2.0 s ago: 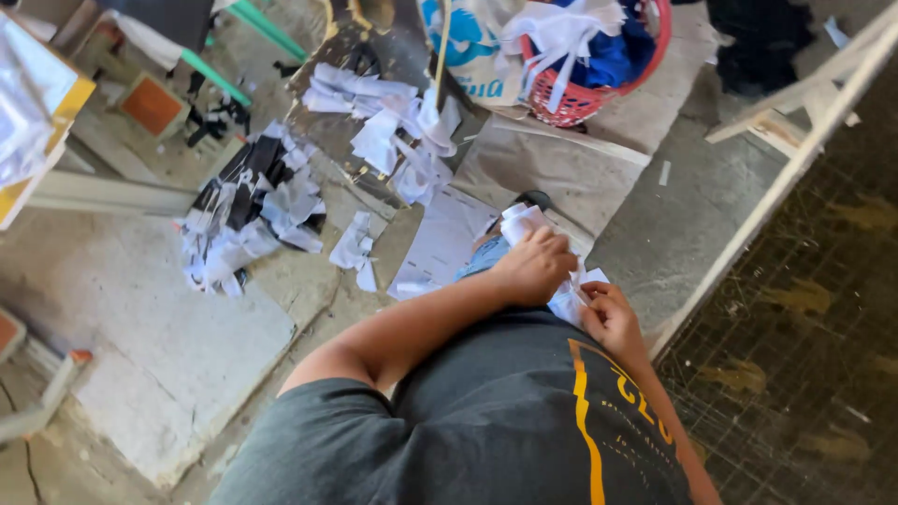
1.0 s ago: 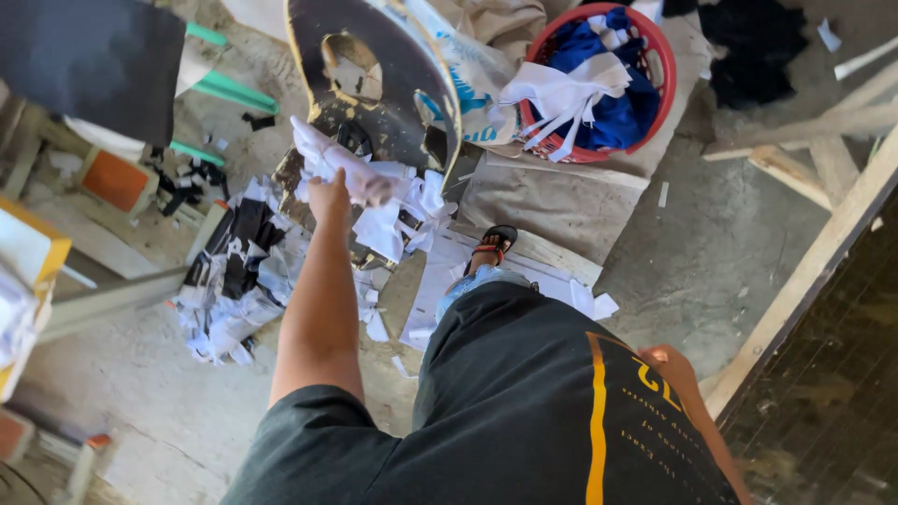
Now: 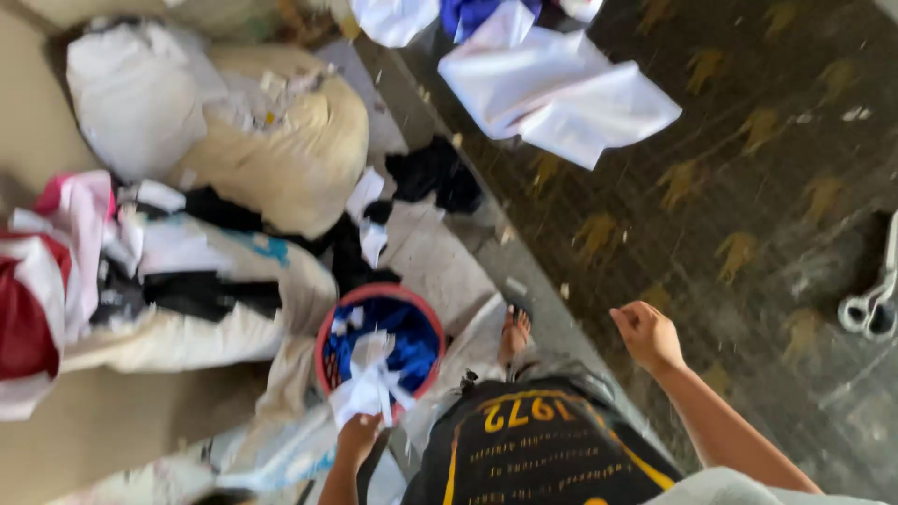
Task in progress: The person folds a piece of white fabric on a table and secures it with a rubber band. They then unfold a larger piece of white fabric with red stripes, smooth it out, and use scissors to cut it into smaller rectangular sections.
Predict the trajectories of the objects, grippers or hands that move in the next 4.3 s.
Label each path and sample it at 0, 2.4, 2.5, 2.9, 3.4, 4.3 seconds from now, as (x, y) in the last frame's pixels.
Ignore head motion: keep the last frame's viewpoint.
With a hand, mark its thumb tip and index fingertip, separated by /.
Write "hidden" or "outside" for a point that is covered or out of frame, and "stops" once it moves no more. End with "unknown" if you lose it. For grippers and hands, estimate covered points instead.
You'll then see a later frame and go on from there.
white fabric panel with maroon stripes: (558, 91) outside outside (718, 120) (685, 169) (680, 171)
left hand: (380, 411)/(376, 416) outside outside (557, 105)/(564, 101) (498, 154)/(505, 148) (480, 155)/(494, 151)

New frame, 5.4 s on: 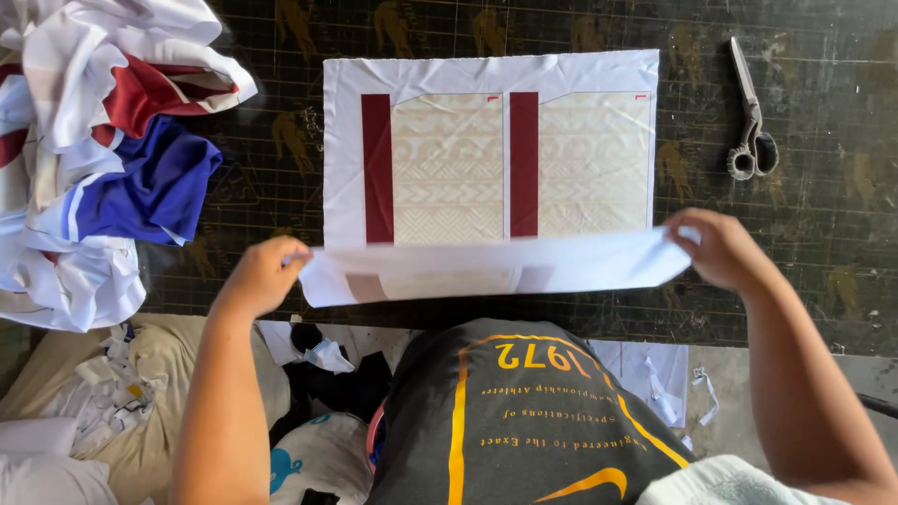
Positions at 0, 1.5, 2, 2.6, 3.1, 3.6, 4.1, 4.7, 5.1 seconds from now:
white fabric panel with maroon stripes: (491, 182) (490, 153) (477, 150) stops
metal scissors: (751, 115) (751, 115) (753, 112) (721, 236) (698, 287) (630, 328) (568, 334) (505, 284) (504, 280)
left hand: (307, 257)/(311, 259) (347, 107)/(332, 88) (446, 212)/(423, 177) (456, 242)/(440, 207) (457, 245)/(448, 212) (457, 246)/(452, 218) (463, 242)/(458, 220) (457, 244)/(449, 220) (458, 245)/(450, 221)
right hand: (671, 236)/(663, 231) (709, 103)/(725, 91) (736, 177)/(749, 165) (672, 270)/(686, 263) (639, 312)/(651, 321) (582, 342)/(599, 357) (546, 360)/(559, 366) (495, 313)/(509, 323) (492, 309)/(507, 318)

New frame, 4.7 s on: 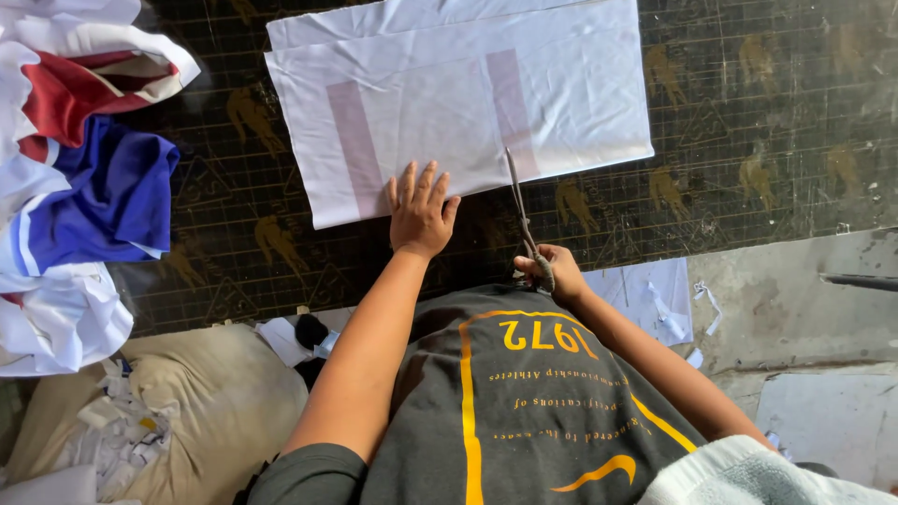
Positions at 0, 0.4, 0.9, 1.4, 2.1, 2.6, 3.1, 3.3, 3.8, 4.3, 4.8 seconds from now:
metal scissors: (525, 224) (524, 221) (518, 192) (508, 142) (491, 49) (496, 21) (500, 277) (449, 283) (373, 253) (369, 250) (355, 213)
left hand: (461, 197)/(447, 174) (462, 198)/(448, 175) (461, 197)/(449, 174) (462, 194)/(449, 172) (461, 189)/(447, 168) (465, 195)/(448, 173) (367, 200)/(360, 184) (330, 202)/(317, 170) (331, 208)/(318, 169) (331, 206)/(312, 167) (332, 210)/(309, 164)
right hand: (513, 261)/(529, 268) (510, 257)/(526, 264) (502, 225)/(520, 231) (494, 181)/(513, 189) (479, 92)/(496, 104) (485, 60)/(503, 73) (510, 319)/(510, 302) (449, 314)/(461, 317) (364, 290)/(380, 294) (360, 294)/(381, 294) (347, 253)/(369, 255)

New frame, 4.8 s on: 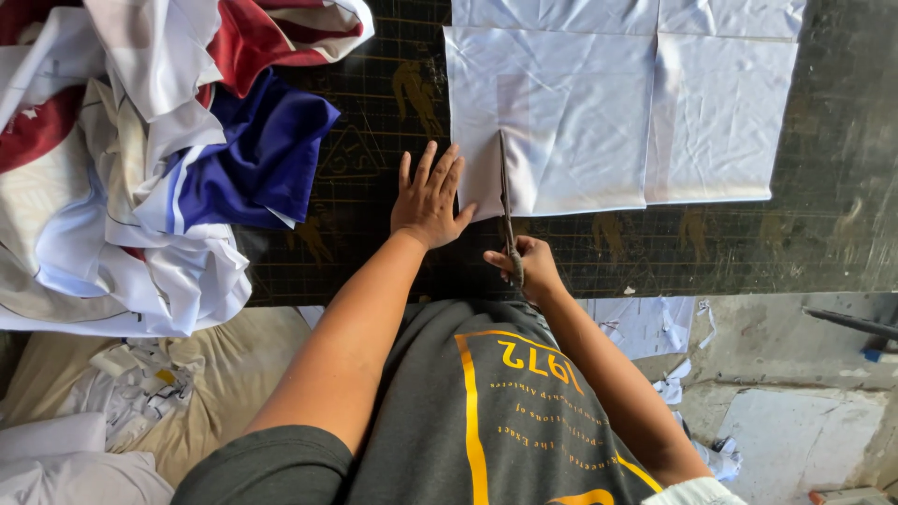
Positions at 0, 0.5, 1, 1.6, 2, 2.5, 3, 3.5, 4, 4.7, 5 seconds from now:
white fabric panel with maroon stripes: (589, 105) (589, 105) (589, 105) (589, 105) (589, 105) (589, 105) (597, 138) (600, 144) (654, 83) outside outside
metal scissors: (508, 217) (508, 166) (506, 110) (515, 140) (768, 231) (843, 228) stops
white fabric panel with maroon stripes: hidden hidden hidden hidden hidden hidden hidden hidden hidden (165, 23) outside
narrow white fabric strip: hidden hidden hidden (472, 105) (455, 149) hidden hidden hidden hidden hidden hidden
small folded white fabric rectangle: (721, 101) (721, 101) (721, 101) (721, 101) (721, 101) (721, 101) (750, 90) (761, 76) (812, 82) hidden hidden
left hand: (473, 207)/(462, 158) (476, 204)/(463, 158) (474, 202)/(463, 157) (466, 187)/(460, 179) (445, 231)/(442, 213) (570, 289)/(570, 285) (631, 249)/(624, 218) (636, 263)/(623, 232) (577, 284)/(565, 277) (212, 167)/(205, 169) (163, 47)/(145, 44)
right hand: (484, 255)/(503, 259) (486, 208)/(505, 212) (490, 152)/(504, 163) (512, 189)/(523, 188) (718, 264)/(724, 262) (808, 256)/(807, 254) (756, 213)/(773, 194) (752, 129)/(753, 132) (745, 138)/(741, 128) (575, 246)/(582, 221) (651, 246)/(668, 231)

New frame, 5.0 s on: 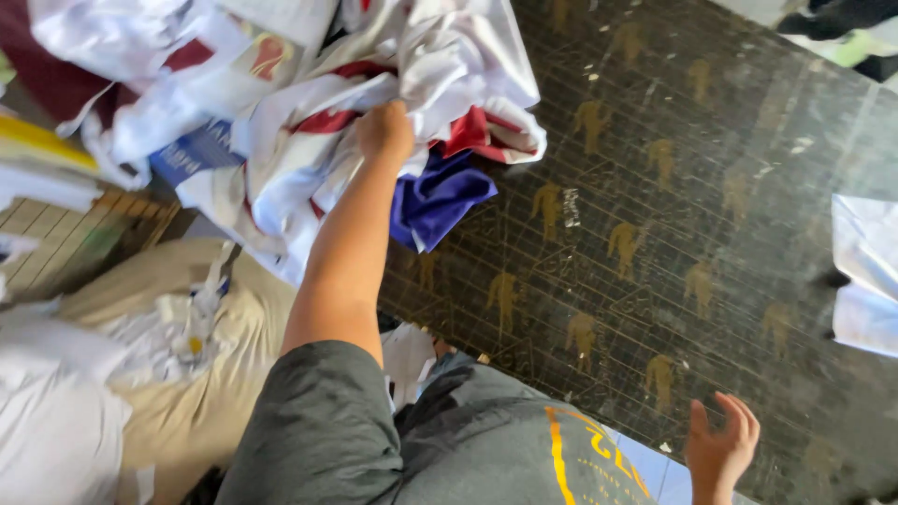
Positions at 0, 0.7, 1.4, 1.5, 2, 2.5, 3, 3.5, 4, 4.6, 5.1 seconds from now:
white fabric panel with maroon stripes: (449, 67) (733, 404) (731, 303) (752, 306) (707, 294) (669, 280) outside (736, 258) (668, 303) (671, 306) (648, 293)
left hand: (410, 114)/(400, 109) (789, 389)/(812, 386) (654, 278)/(650, 270) (635, 356)/(633, 330) (561, 355)/(583, 319) (531, 292)/(536, 288) outside (535, 280)/(539, 275) (501, 327)/(496, 329) (547, 232)/(539, 237) (554, 191)/(547, 194)
right hand: (694, 406)/(713, 397) (730, 401)/(749, 379) (717, 370)/(748, 347) (684, 402)/(711, 377) (690, 418)/(712, 404) (740, 393)/(739, 396) outside (805, 458)/(797, 429) (784, 490)/(769, 477) (822, 371)/(819, 367) (788, 304)/(789, 305)

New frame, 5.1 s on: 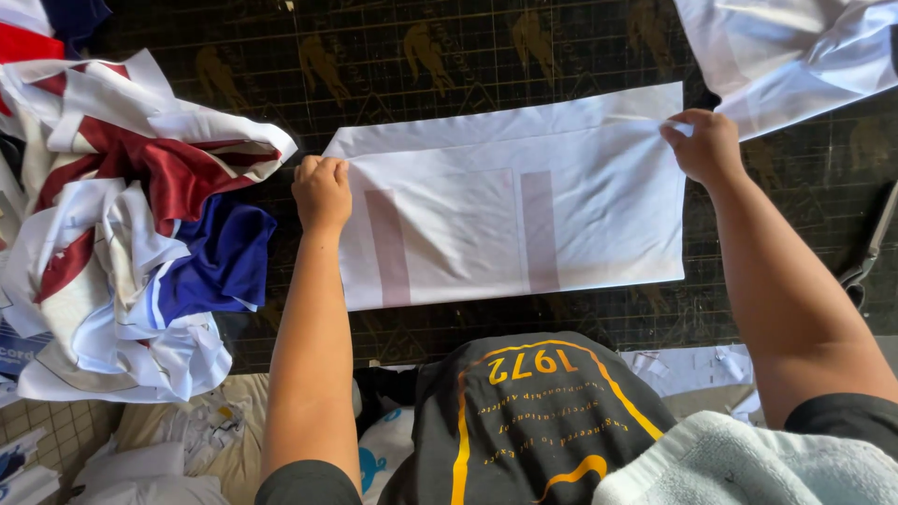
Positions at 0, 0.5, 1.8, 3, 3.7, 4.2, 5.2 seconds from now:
metal scissors: (873, 252) (873, 252) (715, 311) (537, 317) (533, 287) (530, 243) (576, 199)
white fabric panel with maroon stripes: (508, 203) (508, 197) (479, 207) stops
left hand: (342, 165)/(342, 169) (342, 158)/(335, 154) (427, 283)/(404, 258) (495, 318)/(496, 289) stops
right hand: (663, 127)/(671, 122) (669, 121)/(682, 110) (681, 343)/(680, 348) (513, 359)/(531, 362) (508, 324)/(528, 330) (506, 279)/(525, 288) (551, 247)/(575, 244)

